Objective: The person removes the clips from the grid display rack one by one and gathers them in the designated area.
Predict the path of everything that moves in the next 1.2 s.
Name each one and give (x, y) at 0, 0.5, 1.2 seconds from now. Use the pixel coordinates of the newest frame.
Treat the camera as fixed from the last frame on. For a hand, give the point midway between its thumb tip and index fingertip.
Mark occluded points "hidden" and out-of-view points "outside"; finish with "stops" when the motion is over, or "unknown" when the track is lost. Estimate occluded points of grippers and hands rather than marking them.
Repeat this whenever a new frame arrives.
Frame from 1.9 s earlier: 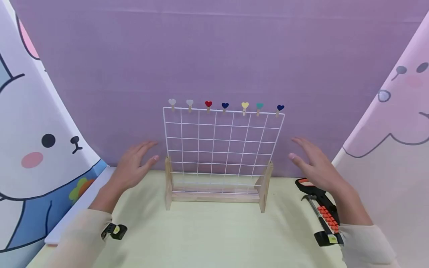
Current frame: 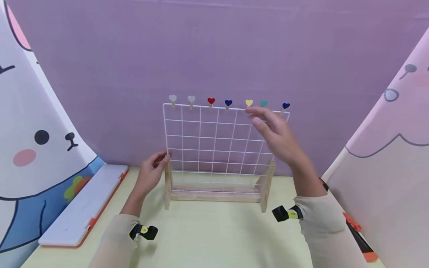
right hand: (249, 115) (236, 107) (212, 93)

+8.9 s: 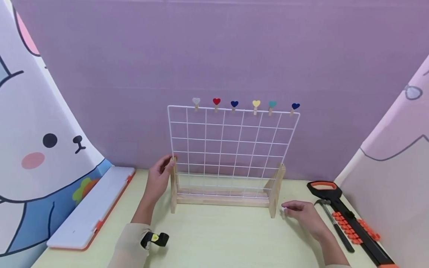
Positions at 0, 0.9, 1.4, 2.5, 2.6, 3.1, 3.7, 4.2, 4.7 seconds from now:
right hand: (282, 209) (281, 210) (281, 209) (294, 180) (295, 177) (292, 159) (274, 137) (253, 120) (239, 103)

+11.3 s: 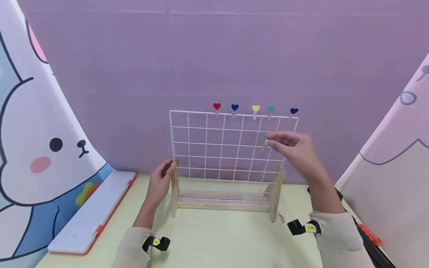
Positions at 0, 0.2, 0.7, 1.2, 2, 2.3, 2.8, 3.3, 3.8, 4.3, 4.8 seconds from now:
white heart clip: (266, 144) (269, 153) (276, 176) (286, 198) (287, 222) (286, 228) stops
right hand: (267, 141) (269, 151) (274, 173) (286, 196) (286, 219) (285, 227) (284, 228) (283, 227) (283, 227) (286, 225) (289, 210)

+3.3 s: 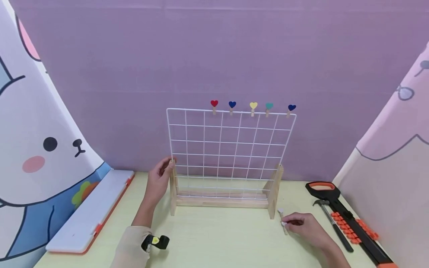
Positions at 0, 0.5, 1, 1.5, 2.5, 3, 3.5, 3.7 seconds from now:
right hand: (281, 224) (281, 224) (285, 222) (287, 207) (277, 156) (267, 134) (259, 116) (253, 110)

